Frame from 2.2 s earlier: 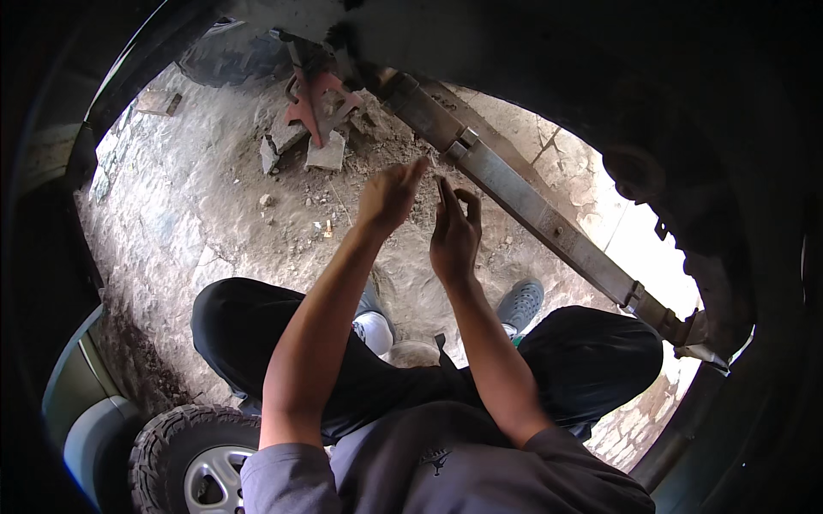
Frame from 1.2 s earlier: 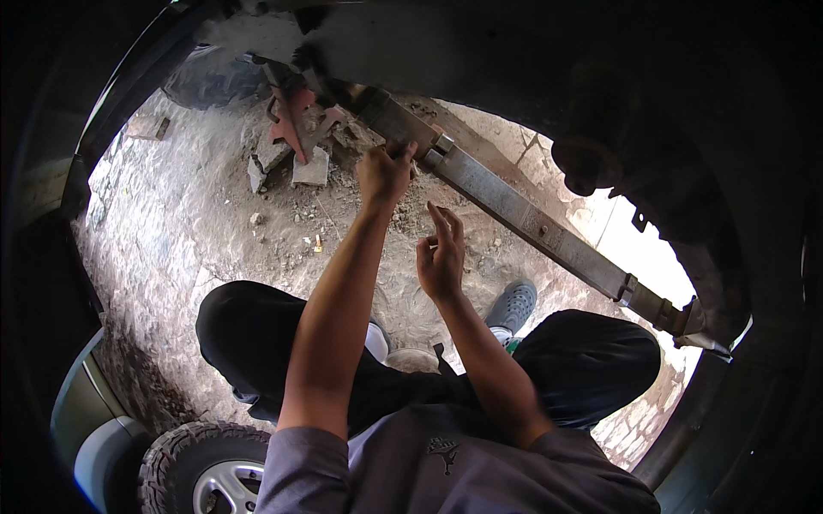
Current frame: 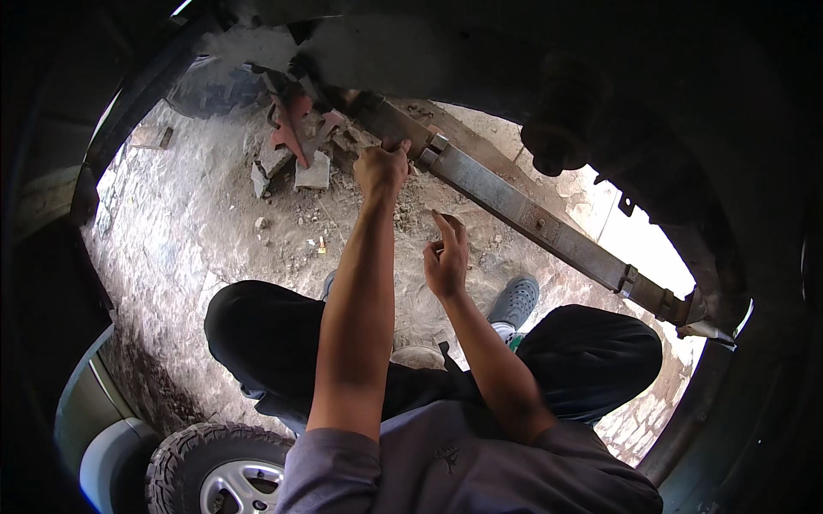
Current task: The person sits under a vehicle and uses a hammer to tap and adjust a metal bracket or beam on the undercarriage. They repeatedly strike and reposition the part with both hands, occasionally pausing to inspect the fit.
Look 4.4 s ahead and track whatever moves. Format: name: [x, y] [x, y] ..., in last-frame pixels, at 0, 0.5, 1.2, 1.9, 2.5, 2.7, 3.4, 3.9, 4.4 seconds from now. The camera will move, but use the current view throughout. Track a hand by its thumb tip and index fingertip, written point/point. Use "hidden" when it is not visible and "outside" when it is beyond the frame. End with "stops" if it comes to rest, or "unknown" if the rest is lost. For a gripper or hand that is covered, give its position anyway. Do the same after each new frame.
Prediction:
small dark brown piece of sandpaper: [391, 145] [372, 154] [384, 143] [384, 143] [377, 177] [391, 191] [417, 213] [413, 211] [408, 205]
left hand: [407, 141]/[386, 160] [386, 145]/[386, 158] [398, 138]/[381, 156] [401, 141]/[381, 160] [388, 164]/[383, 177] [401, 180]/[403, 191] [410, 210]/[410, 207] [403, 211]/[397, 205] [401, 209]/[393, 203]
right hand: [434, 245]/[436, 213] [437, 240]/[431, 209] [429, 236]/[425, 203] [427, 230]/[433, 195] [438, 235]/[454, 196] [435, 240]/[440, 208] [426, 210]/[425, 200] [421, 212]/[427, 201] [422, 210]/[420, 200]

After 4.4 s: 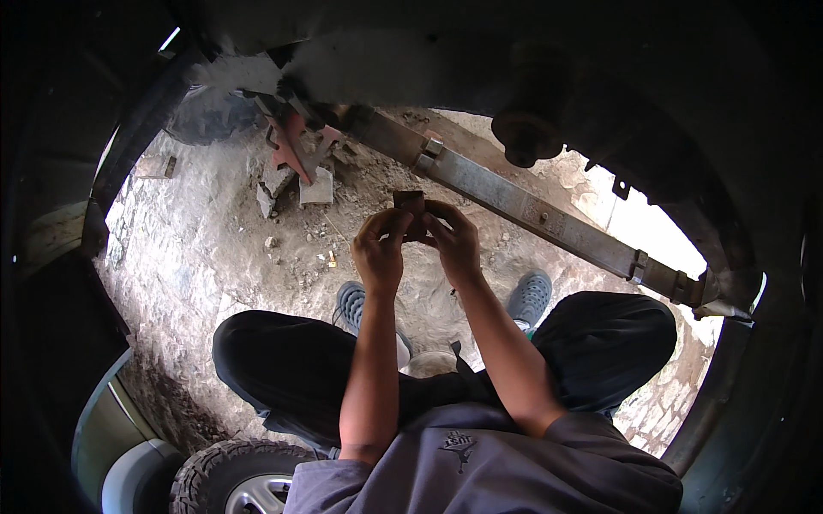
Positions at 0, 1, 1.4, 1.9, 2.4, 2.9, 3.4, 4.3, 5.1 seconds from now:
small dark brown piece of sandpaper: [410, 212] [416, 226] [406, 233] [409, 236] [408, 210] [398, 159] stops
left hand: [404, 217]/[396, 212] [403, 221]/[396, 218] [400, 227]/[394, 230] [400, 222]/[398, 226] [409, 205]/[403, 205] [410, 153]/[400, 161] [411, 153]/[404, 162] [415, 151]/[407, 159] [412, 148]/[406, 154]
right hand: [425, 216]/[423, 206] [423, 224]/[427, 213] [420, 233]/[420, 223] [426, 244]/[414, 222] [437, 231]/[431, 206] [448, 229]/[448, 199] [449, 229]/[447, 198] [463, 230]/[459, 202] [464, 231]/[459, 205]

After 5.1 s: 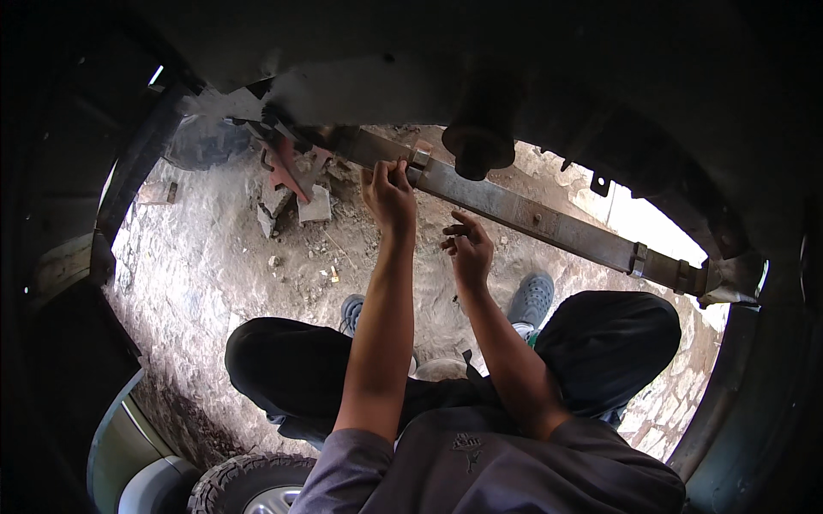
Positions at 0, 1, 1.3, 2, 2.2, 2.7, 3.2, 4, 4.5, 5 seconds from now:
right hand: [460, 238]/[454, 212] [460, 237]/[451, 214] [463, 234]/[455, 217] [439, 246]/[425, 231] [443, 244]/[429, 230] [435, 251]/[418, 243] [440, 246]/[425, 239] [442, 245]/[427, 222] [442, 240]/[429, 216] [448, 236]/[432, 217]

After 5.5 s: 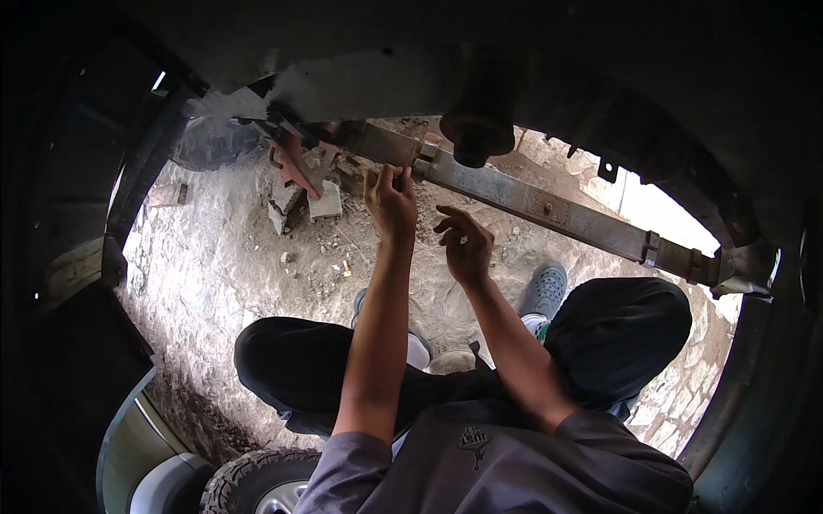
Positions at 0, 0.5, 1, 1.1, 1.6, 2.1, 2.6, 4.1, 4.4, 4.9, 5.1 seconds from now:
small dark brown piece of sandpaper: [396, 173] [397, 173] [398, 177] [394, 166] [395, 164] [395, 158] [401, 154] [408, 162] [405, 147] [399, 146] [401, 152]
left hand: [408, 165]/[399, 172] [407, 167]/[400, 173] [406, 170]/[399, 177] [405, 161]/[397, 168] [405, 159]/[398, 165] [405, 155]/[398, 161] [407, 153]/[401, 157] [412, 159]/[407, 164] [412, 145]/[405, 151] [405, 141]/[399, 147] [407, 149]/[401, 156]
right hand: [456, 229]/[439, 209] [458, 232]/[441, 210] [457, 231]/[440, 214] [454, 231]/[437, 216] [455, 233]/[440, 217] [457, 236]/[440, 221] [455, 241]/[441, 235] [457, 248]/[448, 242] stops

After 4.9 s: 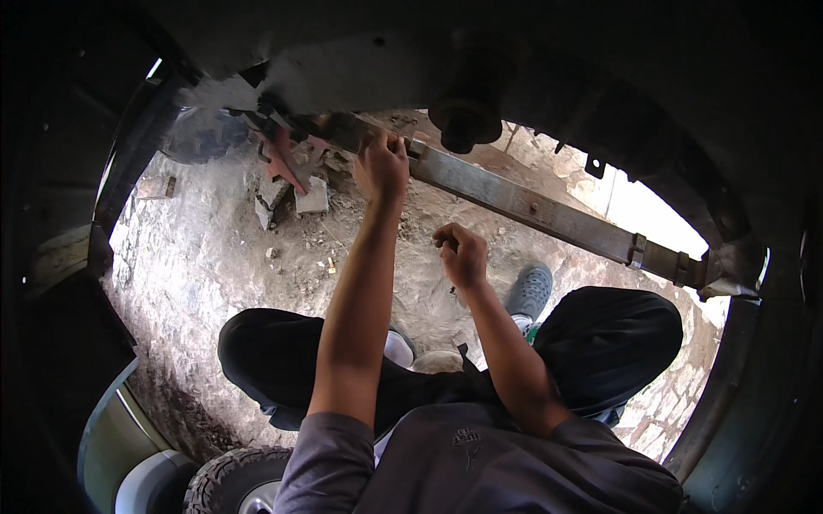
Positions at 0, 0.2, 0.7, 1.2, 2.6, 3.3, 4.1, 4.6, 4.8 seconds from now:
right hand: [448, 243]/[438, 237] [446, 243]/[437, 236] [441, 244]/[433, 237] [434, 246]/[426, 241] [429, 248]/[418, 242] [428, 244]/[420, 238] [426, 249]/[417, 245] [430, 251]/[422, 246] [434, 250]/[425, 243]

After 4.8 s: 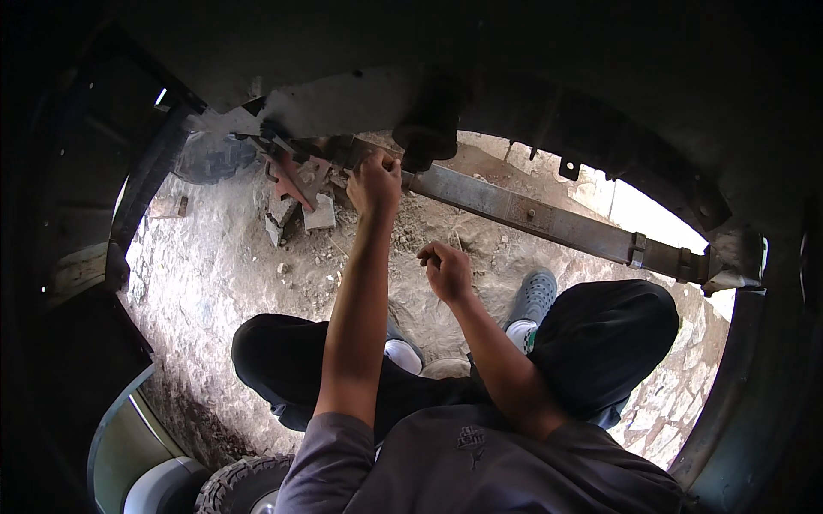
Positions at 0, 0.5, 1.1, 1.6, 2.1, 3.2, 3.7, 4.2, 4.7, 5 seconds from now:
small dark brown piece of sandpaper: [388, 162] [395, 161] [393, 151] [388, 249] [417, 223] hidden hidden hidden hidden hidden
left hand: [402, 160]/[394, 163] [402, 159]/[394, 162] [399, 152]/[392, 155] [378, 235]/[387, 244] [376, 207]/[390, 217] [368, 156]/[370, 171] [366, 158]/[364, 178] [366, 160]/[353, 177] [374, 163]/[353, 174] [378, 165]/[358, 171]
right hand: [437, 261]/[428, 254] [432, 261]/[423, 257] [434, 260]/[426, 255] [413, 246]/[410, 230] [412, 214]/[412, 206] [406, 160]/[414, 160] stops

